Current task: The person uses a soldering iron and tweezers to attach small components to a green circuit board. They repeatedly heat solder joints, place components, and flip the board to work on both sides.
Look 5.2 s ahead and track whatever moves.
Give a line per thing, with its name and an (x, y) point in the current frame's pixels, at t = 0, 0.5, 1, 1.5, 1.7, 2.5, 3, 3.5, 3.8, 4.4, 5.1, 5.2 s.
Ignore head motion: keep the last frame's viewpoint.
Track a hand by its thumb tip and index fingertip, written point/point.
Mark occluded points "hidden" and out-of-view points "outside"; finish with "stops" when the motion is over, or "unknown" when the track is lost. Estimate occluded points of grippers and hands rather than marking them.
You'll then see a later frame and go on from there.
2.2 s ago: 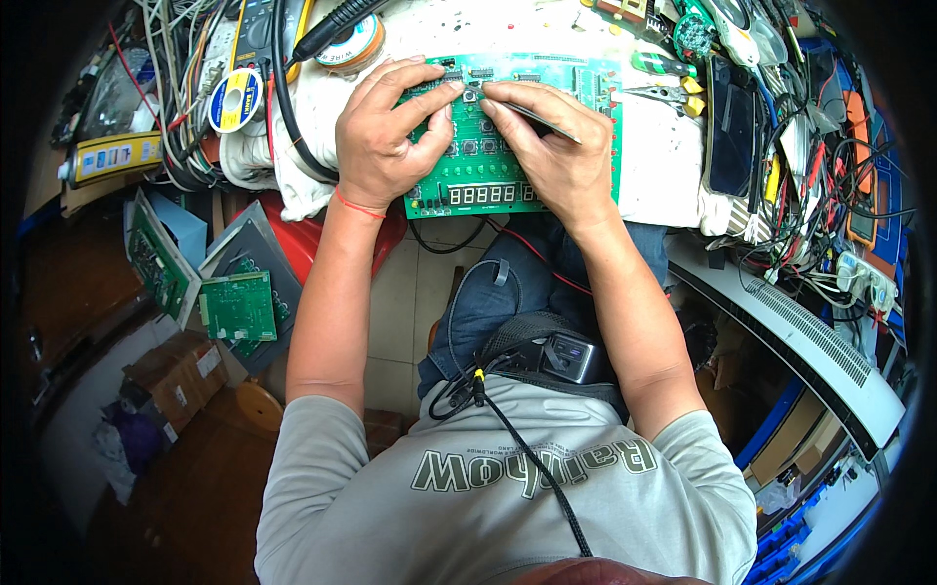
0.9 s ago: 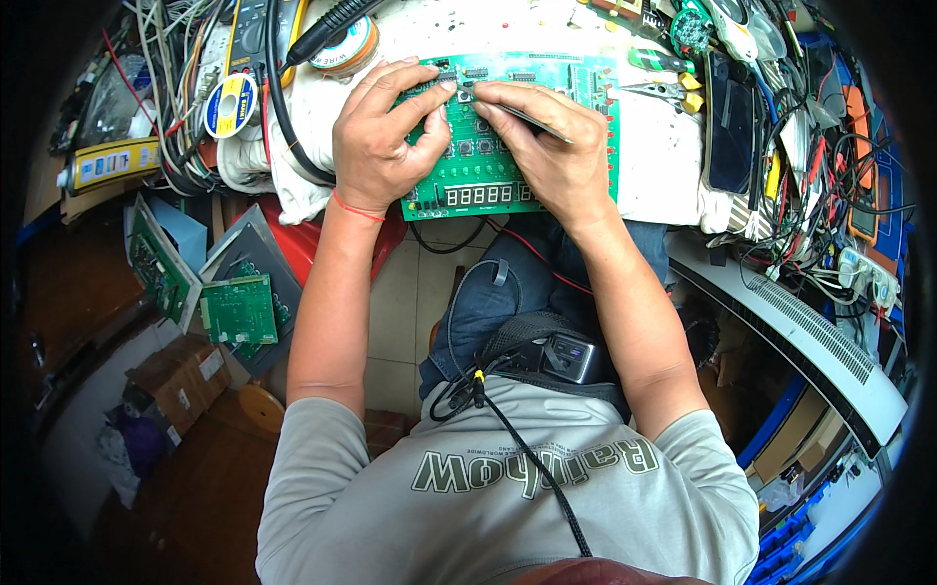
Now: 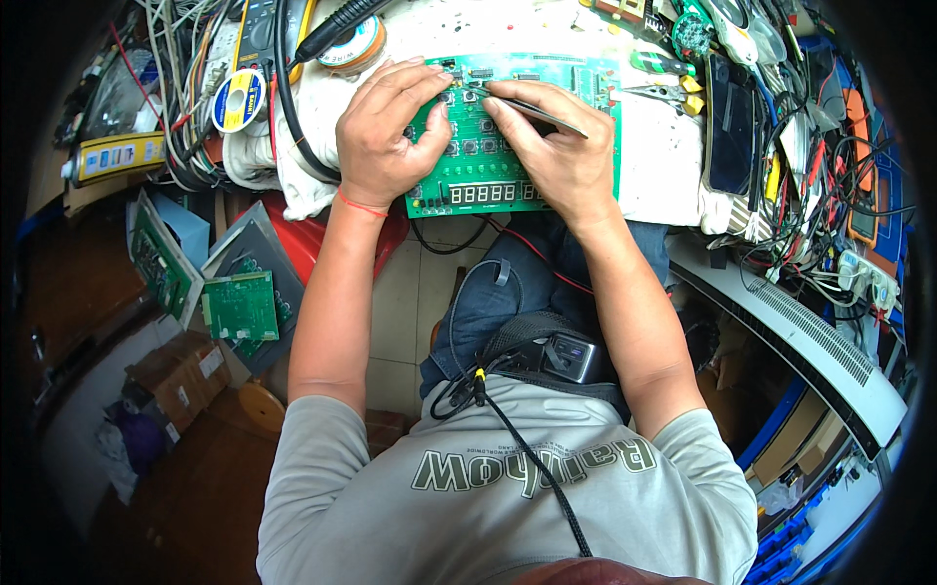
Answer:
metal tweezers: (537, 114) (671, 171) (661, 141) (661, 141) (661, 141) (661, 141) (661, 141) (661, 141) (661, 141) hidden hidden hidden
soldering iron: hidden hidden hidden (783, 28) (786, 23) (874, 256) (765, 206) (750, 210) (753, 189) (604, 184) (662, 216) (694, 212)
thin solder wire strand: hidden hidden hidden hidden hidden hidden hidden (295, 157) (358, 230) (556, 231) (461, 254) (476, 243)
left hand: (437, 107)/(448, 80) (415, 95)/(425, 70) (380, 95)/(392, 67) (381, 110)/(393, 83) (385, 107)/(397, 80) (361, 132)/(374, 101) (258, 184)/(262, 173) (292, 161)/(292, 165) (351, 240)/(365, 236) (561, 251)/(584, 244) (307, 268)/(323, 251) (304, 264)/(320, 249)
right hand: (494, 105)/(497, 83) (665, 123)/(685, 148) (806, 83)/(780, 60) (799, 36)/(783, 21) (806, 38)/(788, 21) (882, 384)/(888, 331) (820, 284)/(794, 226) (805, 276)/(778, 229) (806, 265)/(780, 206) (585, 230)/(581, 202) (646, 256)/(649, 269) (665, 248)/(671, 261)

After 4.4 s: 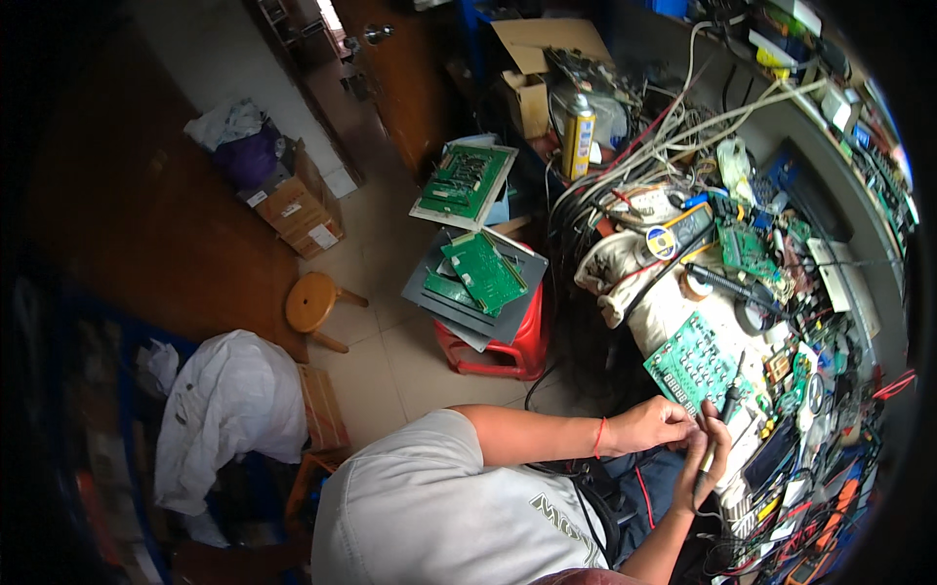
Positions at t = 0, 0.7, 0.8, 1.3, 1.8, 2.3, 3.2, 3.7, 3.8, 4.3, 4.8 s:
soldering iron: (723, 420) (735, 444) (747, 451) (714, 416) (753, 399) (745, 389) (734, 382) stops
thin solder wire strand: (691, 424) (653, 397) (658, 401) (672, 405) (693, 361) (698, 337) stops
left hand: (692, 429)/(694, 440) (574, 320)/(585, 326) (565, 316)/(575, 324) (645, 385)/(642, 378) (687, 357)/(688, 353) (692, 335)/(691, 326) stops
right hand: (699, 435)/(709, 421) (713, 463)/(716, 461) (722, 464)/(727, 463) (691, 436)/(701, 438) (760, 412)/(760, 392) (749, 386)/(747, 379) (731, 374)/(734, 372) stops

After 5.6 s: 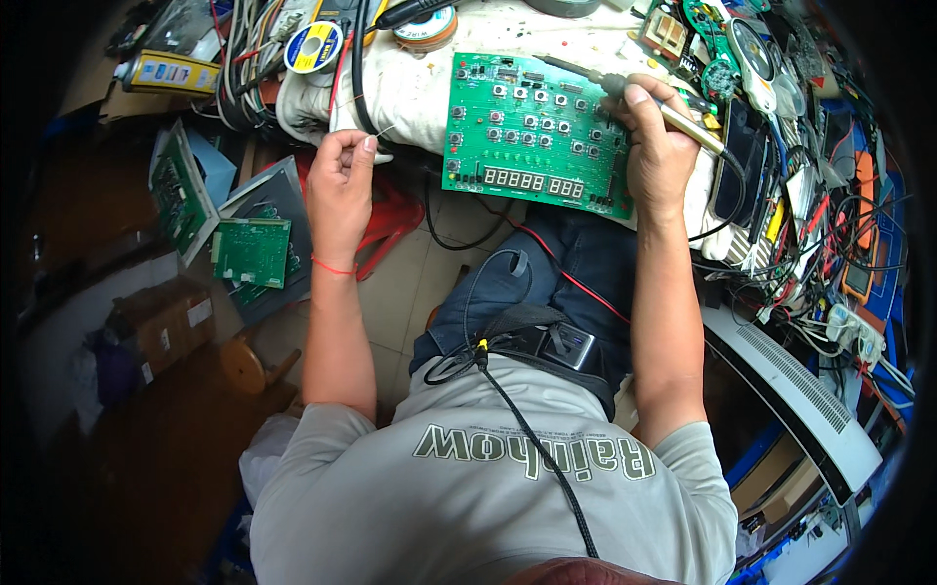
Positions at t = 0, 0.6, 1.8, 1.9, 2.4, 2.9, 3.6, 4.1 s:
metal tweezers: hidden hidden (676, 136) (676, 138) (482, 64) (416, 53) hidden hidden
soldering iron: (632, 97) (632, 104) (778, 202) (778, 201) (741, 182) (665, 151) (653, 145) (651, 146)
left hand: (371, 139)/(370, 141) (424, 123)/(418, 124) (677, 184)/(649, 169) (674, 178)/(649, 168) (511, 115)/(497, 113) (419, 95)/(396, 90) (448, 85)/(431, 66) (497, 93)/(483, 54)
right hand: (629, 91)/(623, 77) (622, 99)/(621, 86) (790, 222)/(789, 198) (786, 223)/(787, 200) (751, 196)/(749, 170) (664, 153)/(666, 132) (647, 145)/(651, 123) (645, 149)/(647, 126)

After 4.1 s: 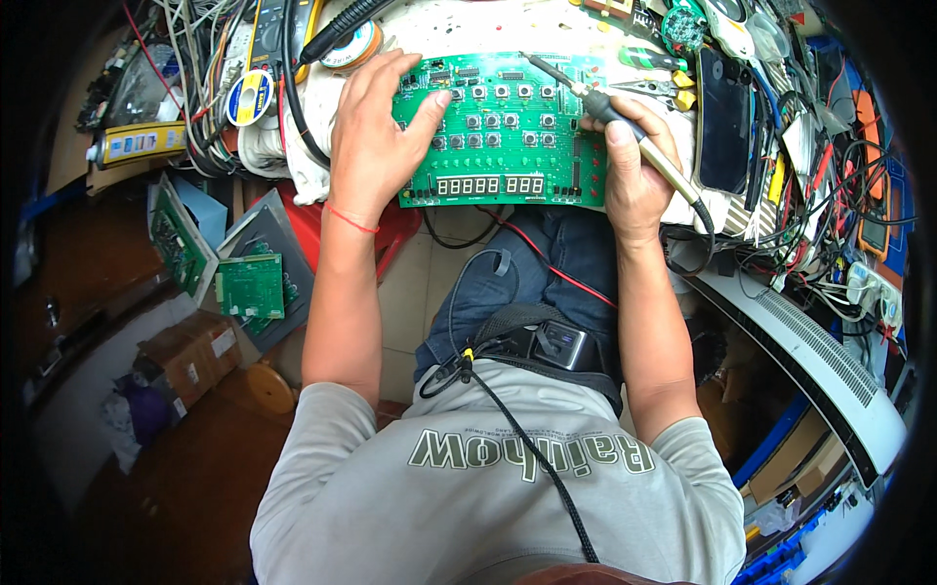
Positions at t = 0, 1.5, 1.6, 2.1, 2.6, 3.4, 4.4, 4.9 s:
left hand: (438, 97)/(416, 60) (254, 163)/(250, 155) (255, 167)/(254, 161) (389, 107)/(380, 84) (437, 93)/(429, 56) (442, 99)/(434, 63) (434, 96)/(434, 84) (430, 92)/(427, 94)

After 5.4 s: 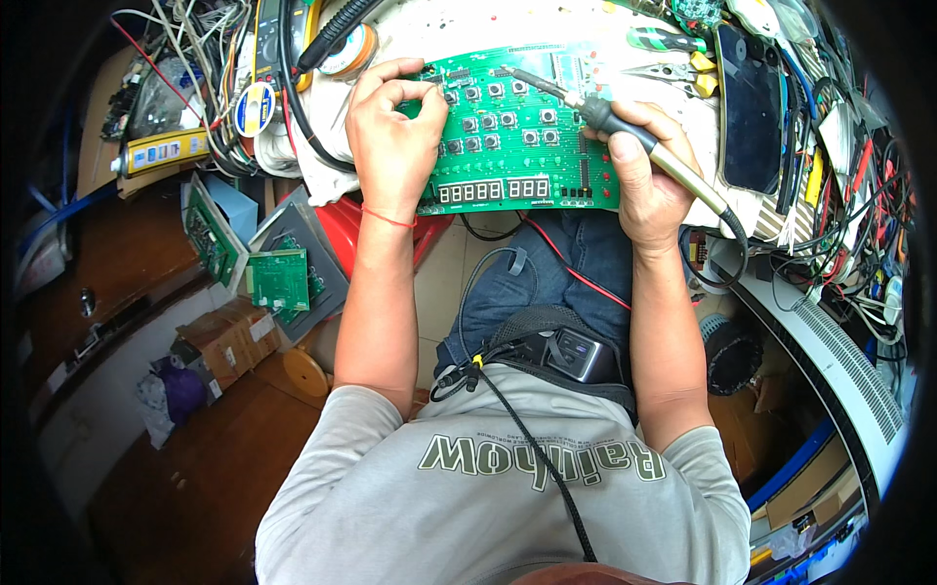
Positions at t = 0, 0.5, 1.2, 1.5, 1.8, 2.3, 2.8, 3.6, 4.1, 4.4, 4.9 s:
soldering iron: (616, 127) (595, 94) (583, 82) (578, 84) (576, 85) (560, 91) (560, 91) (545, 97) stops
right hand: (609, 136)/(610, 104) (574, 103)/(580, 74) (557, 89)/(563, 60) (550, 91)/(557, 63) (548, 95)/(553, 67) (537, 101)/(541, 70) (537, 100)/(539, 69) (523, 110)/(524, 76) stops

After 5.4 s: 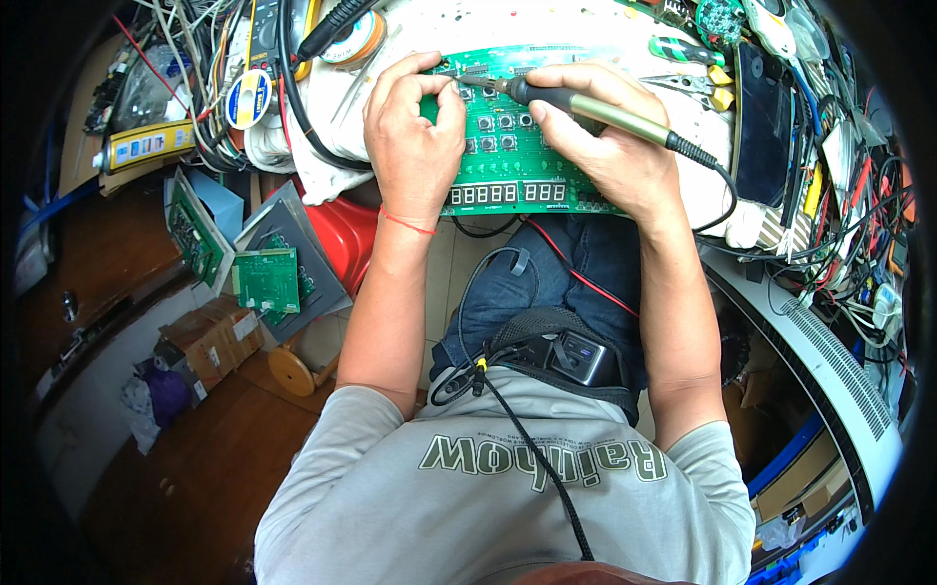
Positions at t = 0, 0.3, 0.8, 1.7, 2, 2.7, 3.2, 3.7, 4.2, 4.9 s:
green circuit board with buttons and digit displays: (517, 132) (517, 131) (515, 129) (511, 126) (512, 121) (523, 101) (538, 107) (543, 112) (564, 99) (571, 125)
soldering iron: (558, 99) (590, 94) (660, 99) (661, 89) (683, 102) (827, 280) (790, 290) (770, 288) (774, 292) (768, 319)
right hand: (539, 107)/(538, 79) (563, 102)/(567, 72) (653, 105)/(664, 75) (658, 93)/(656, 63) (683, 110)/(686, 79) (824, 323)/(845, 280) (791, 318)/(805, 275) (774, 313)/(782, 279) (779, 320)/(783, 285) (764, 347)/(781, 308)

